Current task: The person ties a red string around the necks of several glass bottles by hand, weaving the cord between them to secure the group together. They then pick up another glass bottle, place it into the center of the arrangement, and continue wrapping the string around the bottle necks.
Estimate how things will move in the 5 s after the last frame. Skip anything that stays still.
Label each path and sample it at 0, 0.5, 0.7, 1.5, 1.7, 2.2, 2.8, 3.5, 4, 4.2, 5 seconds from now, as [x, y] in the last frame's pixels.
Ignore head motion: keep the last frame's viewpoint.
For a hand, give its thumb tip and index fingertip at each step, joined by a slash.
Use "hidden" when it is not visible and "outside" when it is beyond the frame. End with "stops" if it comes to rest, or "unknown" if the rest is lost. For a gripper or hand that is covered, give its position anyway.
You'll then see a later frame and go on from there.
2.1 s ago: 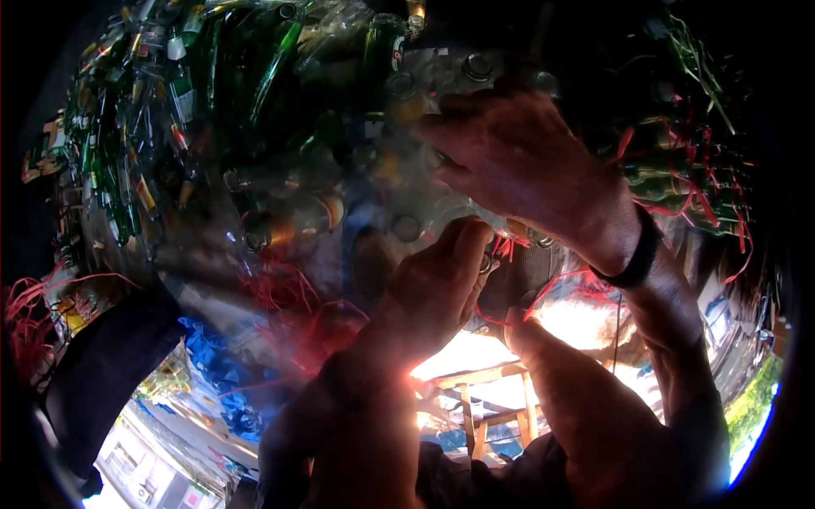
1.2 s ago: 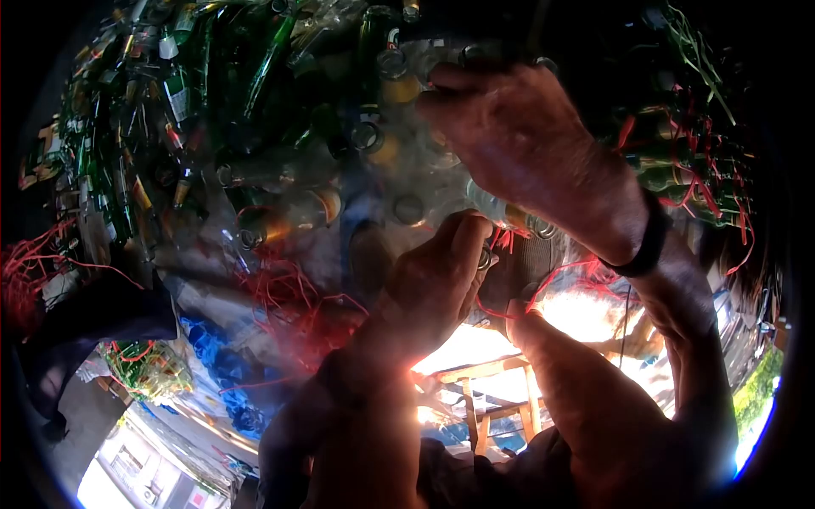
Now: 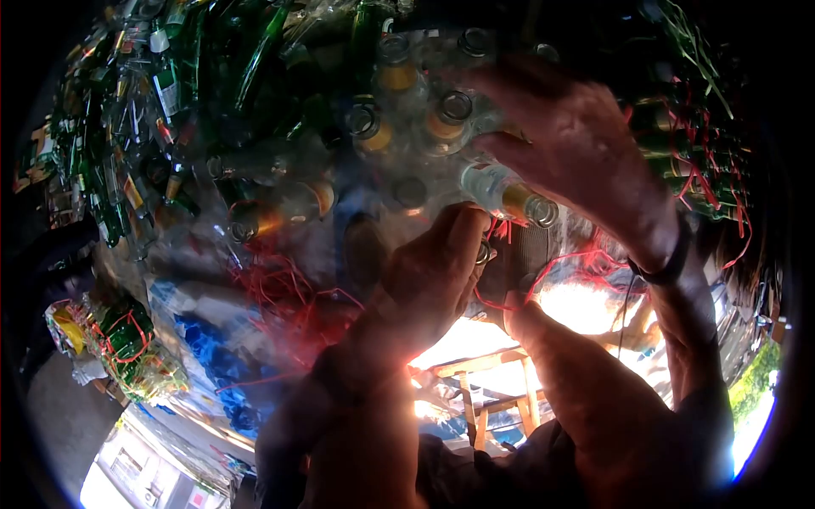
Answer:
clear glass bottle with gold neck foil and red label: [297, 202] [297, 202] [297, 202] [297, 202] [297, 202] [297, 202] [297, 202] [297, 202] [297, 202] [293, 204] [361, 316]
clear glass bottle with yellow neck label: [446, 125] [446, 125] [446, 125] [446, 125] [446, 125] [440, 127] [436, 128] [422, 120] stops
left hand: [474, 251]/[484, 222] [473, 250]/[485, 216] [472, 248]/[484, 216] [471, 250]/[484, 216] [471, 251]/[484, 215] [470, 252]/[481, 221] [474, 252]/[483, 214] [422, 290]/[419, 249] [287, 226]/[261, 212] [287, 217]/[263, 198] [370, 332]/[352, 298]
right hand: [491, 133]/[475, 82] [518, 138]/[528, 120] [525, 142]/[526, 121] [535, 151]/[520, 122] [506, 157]/[484, 89] [457, 119]/[458, 98] [463, 124]/[429, 82] [525, 135]/[458, 64] [533, 148]/[503, 89] [532, 158]/[518, 109] [386, 384]/[350, 295]

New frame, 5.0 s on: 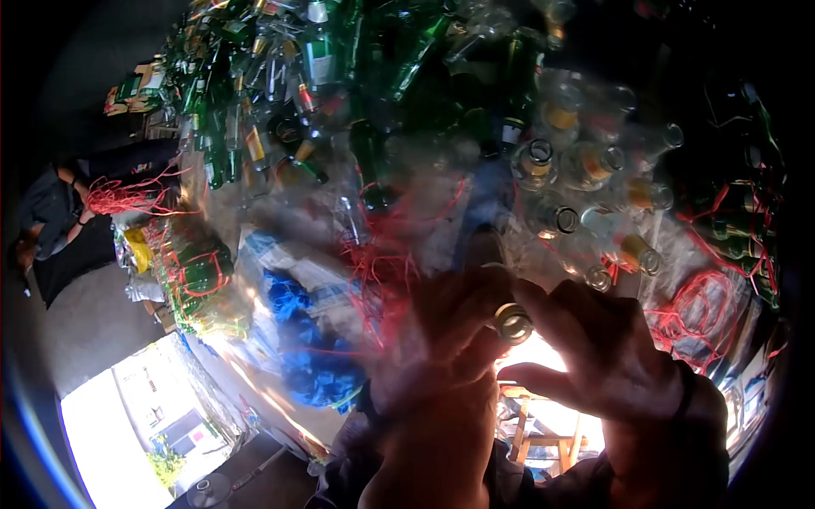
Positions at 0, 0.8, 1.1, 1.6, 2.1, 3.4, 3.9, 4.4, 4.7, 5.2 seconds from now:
clear glass bottle with gold neck foil and red label: [490, 312] [651, 380] [683, 338] [685, 236] [654, 229] [638, 230] [617, 218] [600, 195] [587, 194] [581, 203]
left hand: [507, 325]/[508, 291] [536, 294]/[542, 248] [545, 245]/[552, 193] [552, 235]/[565, 197] [560, 238]/[567, 205] [576, 281]/[579, 228] [582, 302]/[584, 267] [581, 303]/[584, 267] [584, 293]/[584, 259] [577, 289]/[586, 251]
right hand: [514, 368]/[528, 284] [719, 388]/[725, 341] [666, 368]/[675, 350] unknown

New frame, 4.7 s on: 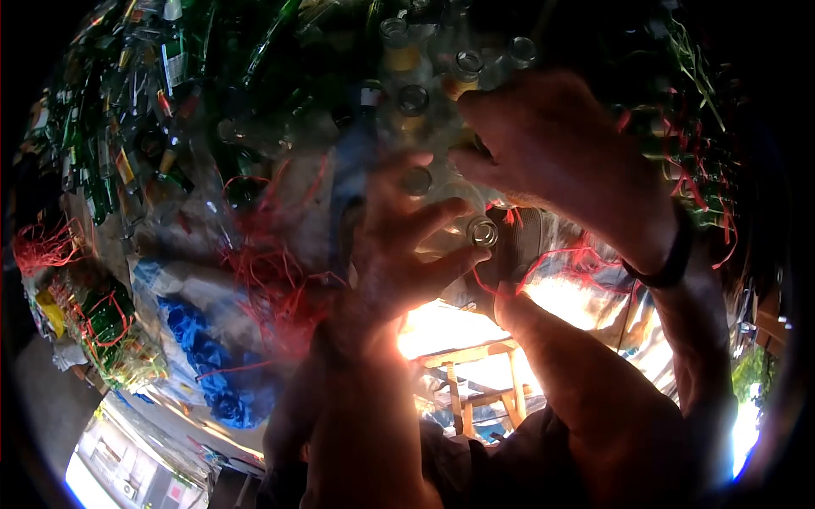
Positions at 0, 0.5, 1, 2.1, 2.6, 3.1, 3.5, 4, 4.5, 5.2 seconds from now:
clear glass bottle with gold neck foil and red label: [456, 137] [454, 150] [471, 153] stops
red plastic string: [522, 279] [522, 279] [522, 279] [522, 279] [509, 261] [529, 234] [541, 236] [545, 231] [542, 209] [552, 184]
left hand: [472, 247]/[462, 209] [463, 245]/[463, 199] [473, 242]/[463, 197] [456, 242]/[455, 201] [410, 237]/[411, 210] [455, 302]/[478, 255] [511, 298]/[508, 224] [537, 273]/[516, 183] [538, 258]/[519, 177] [538, 249]/[537, 177]
right hand: [463, 147]/[492, 124] [468, 165]/[481, 139] [453, 87]/[451, 51] [489, 277]/[486, 251] [508, 275]/[509, 267] [540, 257]/[542, 254] [562, 273]/[566, 263] [567, 251]/[574, 248] [553, 192]/[564, 191] [566, 181]/[571, 190]

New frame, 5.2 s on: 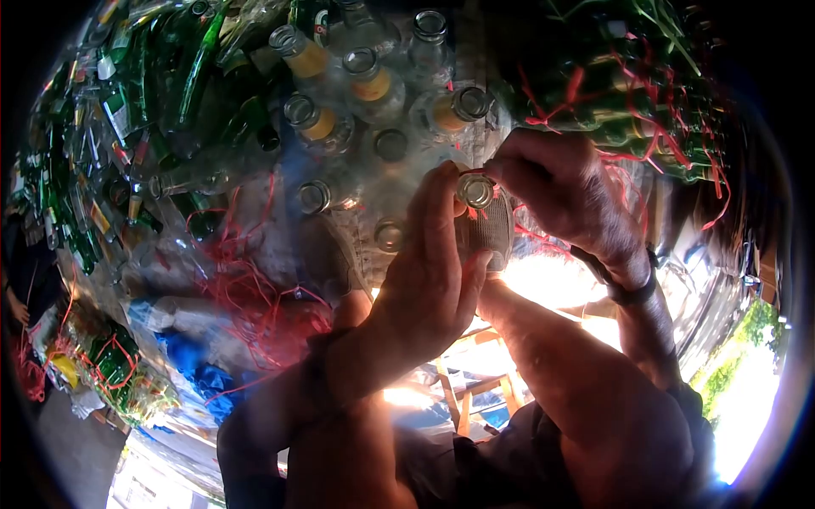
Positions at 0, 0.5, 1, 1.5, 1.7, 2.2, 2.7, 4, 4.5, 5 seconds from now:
red plastic string: [481, 172] [500, 211] [480, 235] [488, 299] [489, 272] [382, 136] [251, 103] [295, 120] stops
left hand: [481, 246]/[461, 168] [470, 271]/[445, 183] [477, 303]/[514, 247] [442, 315]/[436, 309] [410, 311]/[412, 302] [335, 279]/[354, 275] [264, 232]/[293, 233] [301, 201]/[306, 185] [363, 245]/[358, 206] [417, 238]/[410, 174]
right hand: [501, 164]/[511, 172] [513, 227]/[510, 217] [483, 298]/[502, 300] [580, 288]/[596, 279] [637, 207]/[642, 198] outside outside/[292, 1] [403, 1]/[408, 10] [445, 5]/[439, 11] [487, 67]/[484, 64]

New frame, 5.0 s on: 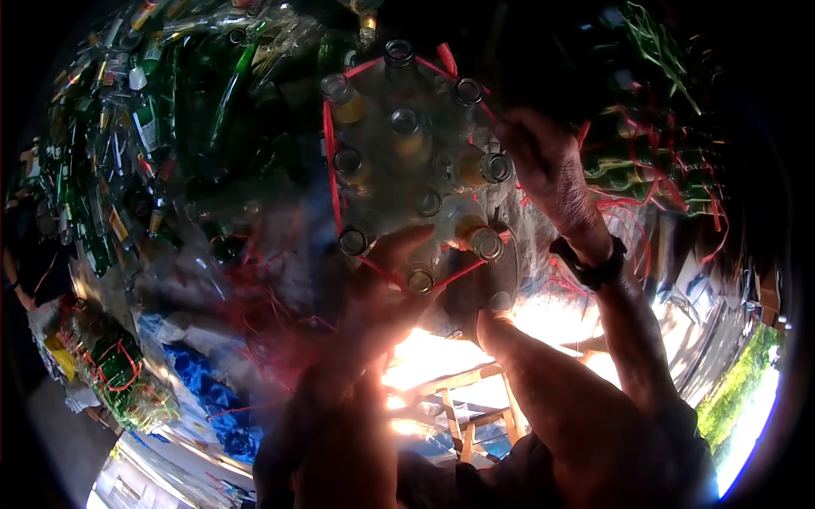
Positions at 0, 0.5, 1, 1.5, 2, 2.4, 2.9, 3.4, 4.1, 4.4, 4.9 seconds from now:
red plastic string: [331, 159] [332, 160] [328, 159] [326, 159] [325, 162] [327, 157] [328, 156] [327, 164] [328, 182] [328, 189] [328, 198]
left hand: [435, 280]/[433, 223] [430, 279]/[428, 236] [422, 276]/[417, 237] [395, 311]/[388, 277] [476, 311]/[452, 239] [484, 252]/[472, 209] [487, 252]/[472, 209] [484, 254]/[477, 212] [481, 271]/[471, 213] [481, 268]/[465, 215] [476, 256]/[473, 217]
right hand: [504, 125]/[502, 122] [505, 149]/[498, 143] [498, 154]/[491, 147] [503, 171]/[499, 166] [507, 178]/[503, 171] [508, 207]/[504, 196] [508, 226]/[504, 210] [517, 253]/[509, 236] [487, 308]/[492, 314] [467, 321]/[469, 315] [463, 243]/[451, 229]

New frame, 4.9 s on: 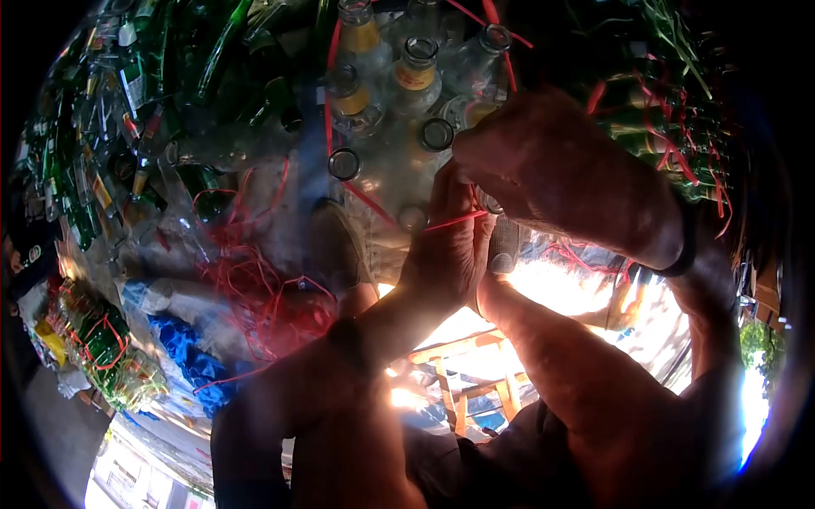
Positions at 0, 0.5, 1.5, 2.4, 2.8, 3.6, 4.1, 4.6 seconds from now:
red plastic string: [329, 125] [328, 124] [323, 122] [319, 126] [319, 126] [366, 201] stops
left hand: [486, 208]/[484, 165] [490, 207]/[494, 165] [498, 251]/[470, 169] [477, 234]/[490, 228] [462, 249]/[470, 234] [431, 229]/[417, 250] [436, 229]/[435, 238] [447, 230]/[457, 240]
right hand: [481, 181]/[468, 164] [510, 167]/[519, 165] [527, 252]/[518, 232] [515, 363]/[502, 343] [505, 297]/[493, 276] [461, 216]/[461, 205] [459, 210]/[447, 195] [466, 191]/[453, 176]

